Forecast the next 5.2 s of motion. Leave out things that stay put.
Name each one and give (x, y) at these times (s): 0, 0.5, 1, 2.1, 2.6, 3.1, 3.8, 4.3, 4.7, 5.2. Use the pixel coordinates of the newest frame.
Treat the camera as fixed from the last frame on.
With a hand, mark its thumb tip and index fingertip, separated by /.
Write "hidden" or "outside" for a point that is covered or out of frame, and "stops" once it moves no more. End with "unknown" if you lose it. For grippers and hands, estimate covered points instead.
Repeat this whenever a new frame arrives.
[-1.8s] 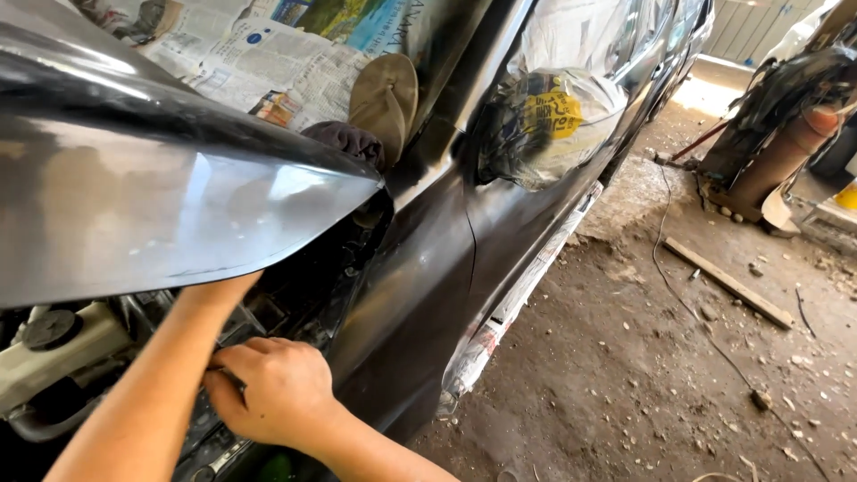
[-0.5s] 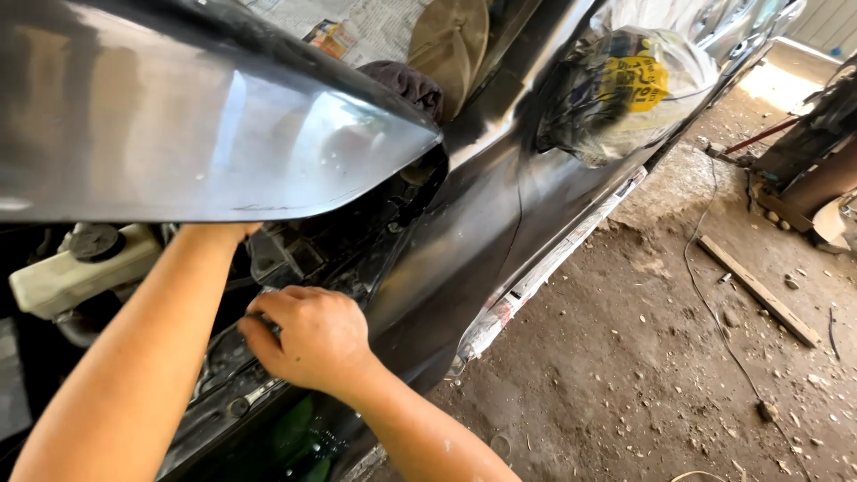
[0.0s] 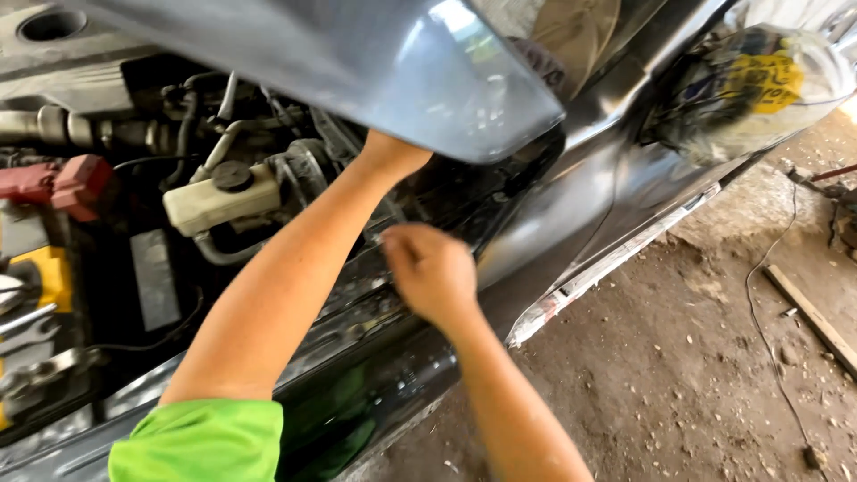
dark gray car hood: (362, 54) outside stops
small silver wrench: (375, 323) (375, 323) (378, 330) (421, 109) (460, 115) (393, 101) (436, 110) (377, 84) (435, 79) (393, 100)
left hand: (449, 113)/(450, 100) (318, 253)/(329, 231) (285, 313)/(283, 292) (249, 155)/(244, 103) outside outside (276, 261)/(274, 239) (271, 312)/(267, 297) (264, 320)/(262, 303) (272, 327)/(268, 309)
right hand: (389, 239)/(389, 232) (388, 324)/(381, 302) (394, 329)/(398, 322) (432, 99)/(426, 93) (465, 103)/(458, 101) (434, 109)/(408, 87) (432, 93)/(423, 96) (396, 74)/(380, 73) (445, 67)/(436, 63) (407, 93)/(391, 89)

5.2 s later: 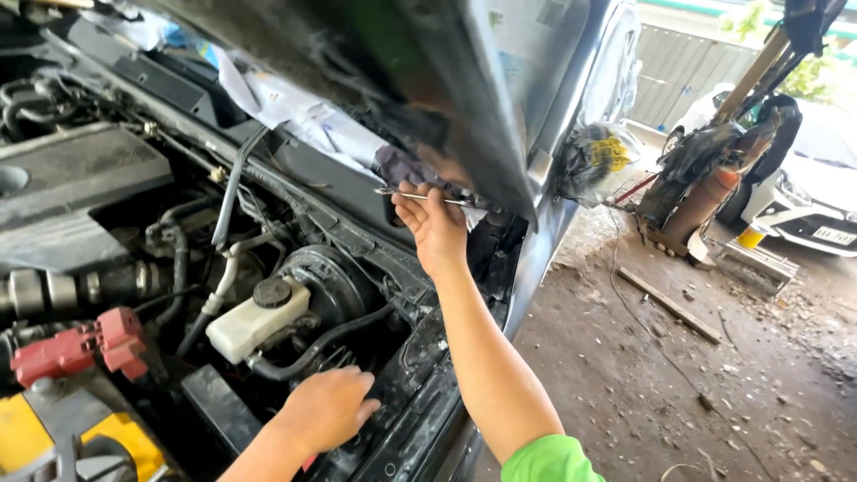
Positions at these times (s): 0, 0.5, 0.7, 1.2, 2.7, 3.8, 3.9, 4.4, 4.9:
small silver wrench: (423, 197) (416, 199) (424, 223) hidden (416, 205) (416, 201) (422, 197) (446, 222) (429, 202)
right hand: (433, 190)/(418, 190) (440, 193)/(430, 193) (467, 209)/(452, 208) (432, 190)/(424, 194) (430, 200)/(407, 203) (428, 195)/(410, 195) (430, 190)/(416, 194) (462, 204)/(452, 208) (433, 192)/(422, 196)

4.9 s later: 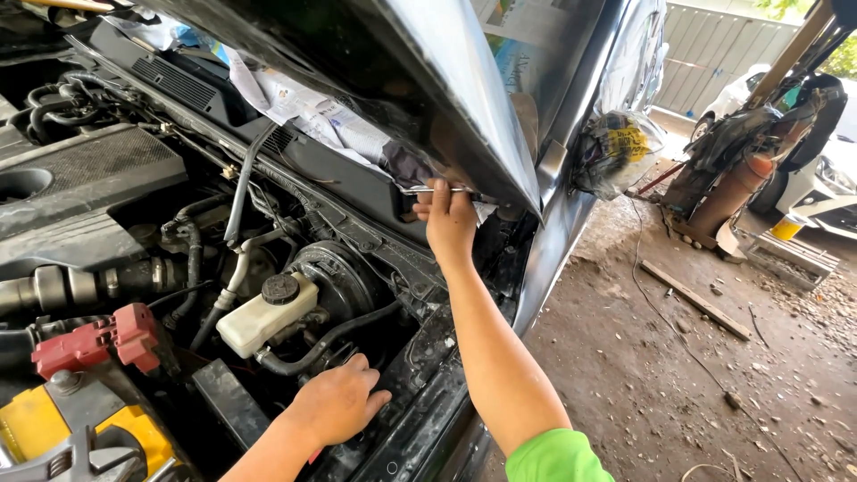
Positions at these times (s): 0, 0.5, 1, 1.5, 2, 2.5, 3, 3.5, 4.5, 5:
left hand: (386, 397)/(367, 390) (387, 397)/(368, 389) (403, 303)/(389, 298) (418, 169)/(426, 182) (401, 152)/(409, 174) (433, 160)/(438, 164) (432, 150)/(439, 162) (376, 150)/(390, 158) (411, 154)/(416, 158) (349, 154)/(371, 161)
right hand: (441, 180)/(430, 184) (452, 179)/(435, 176) (440, 174)/(420, 176) (436, 177)/(433, 172) (466, 200)/(458, 192) (490, 210)/(470, 197) (496, 216)/(474, 194) (500, 215)/(480, 205) (484, 220)/(464, 197) (492, 209)/(466, 202)

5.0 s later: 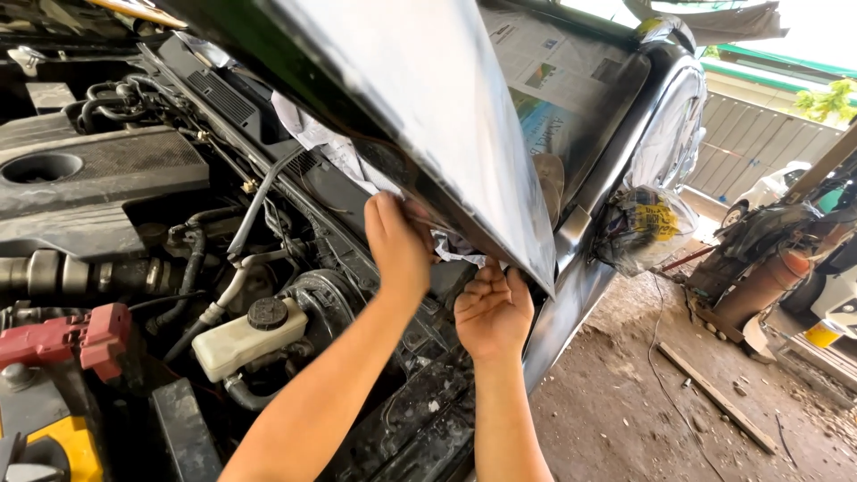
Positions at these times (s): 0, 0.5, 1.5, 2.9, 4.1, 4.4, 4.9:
small silver wrench: (458, 239) (451, 235) hidden (462, 228) (449, 230) (445, 217) (437, 224)
left hand: (385, 194)/(405, 205) (389, 196)/(408, 201) (504, 295)/(497, 300) (438, 194)/(443, 202) (381, 191)/(399, 203) (396, 189)/(414, 192) (374, 191)/(399, 201)
right hand: (519, 270)/(493, 259) (501, 268)/(495, 254) (518, 294)/(500, 282) (507, 273)/(487, 245) (485, 261)/(481, 247) (487, 260)/(486, 240) (504, 262)/(486, 237)

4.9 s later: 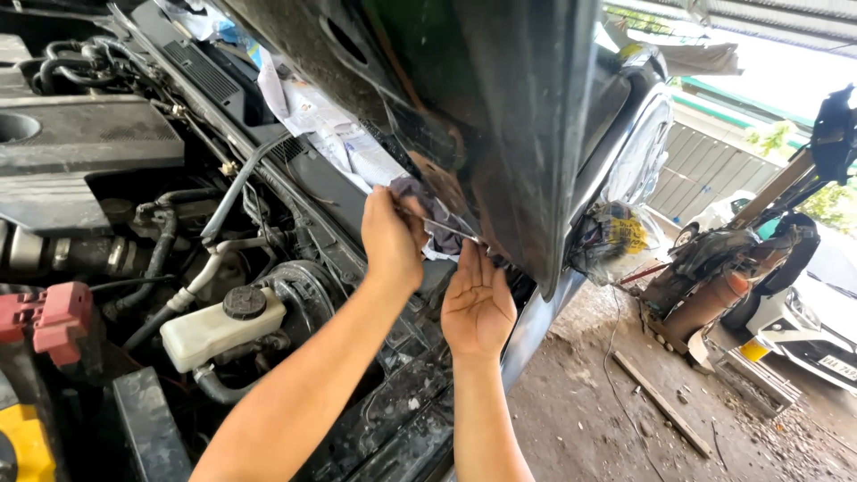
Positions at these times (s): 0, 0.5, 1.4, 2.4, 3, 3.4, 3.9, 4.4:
small silver wrench: (442, 226) (460, 245) (459, 228) (458, 233) (453, 231) (449, 229) (442, 232) (447, 222)
left hand: (380, 187)/(405, 200) (418, 218)/(426, 221) (427, 193)/(436, 207) (412, 190)/(430, 207) (527, 305)/(514, 287) (380, 185)/(403, 197) (392, 188)/(409, 202) (412, 190)/(426, 202)
right hand: (503, 269)/(486, 243) (484, 272)/(478, 257) (485, 260)/(487, 255) (505, 264)/(494, 263) (502, 264)/(493, 261) (500, 261)/(485, 258) (496, 258)/(482, 261) (489, 257)/(478, 259)

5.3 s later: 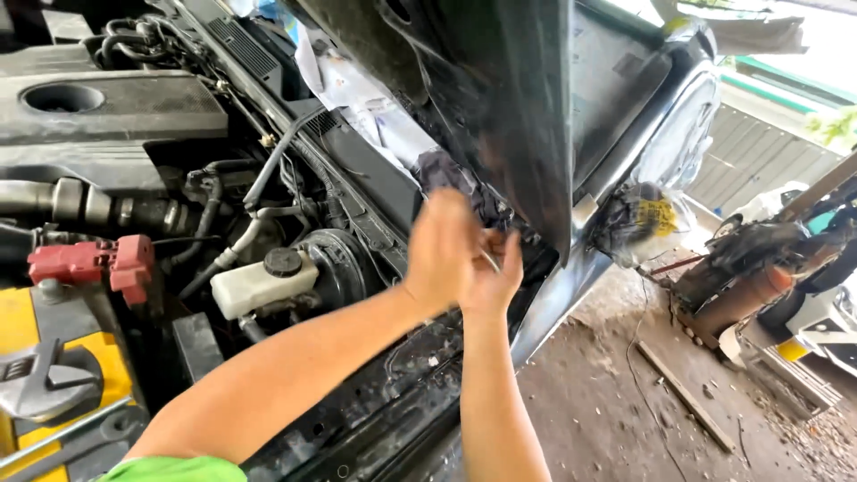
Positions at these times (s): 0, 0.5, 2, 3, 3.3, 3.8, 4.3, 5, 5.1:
small silver wrench: (487, 257) (472, 202) (460, 212) (443, 199) (421, 195) (425, 198) (422, 200) (434, 201) (434, 202)
left hand: (469, 217)/(466, 227) (420, 149)/(442, 169) (413, 171)/(438, 184) (370, 160)/(393, 175) stops
right hand: (514, 238)/(491, 242) (502, 233)/(504, 229) (479, 229)/(471, 221) (519, 212)/(502, 214) (522, 217)/(499, 210) (516, 215)/(491, 209) (513, 218)/(497, 215) (512, 212)/(495, 208) (507, 216)/(489, 211)

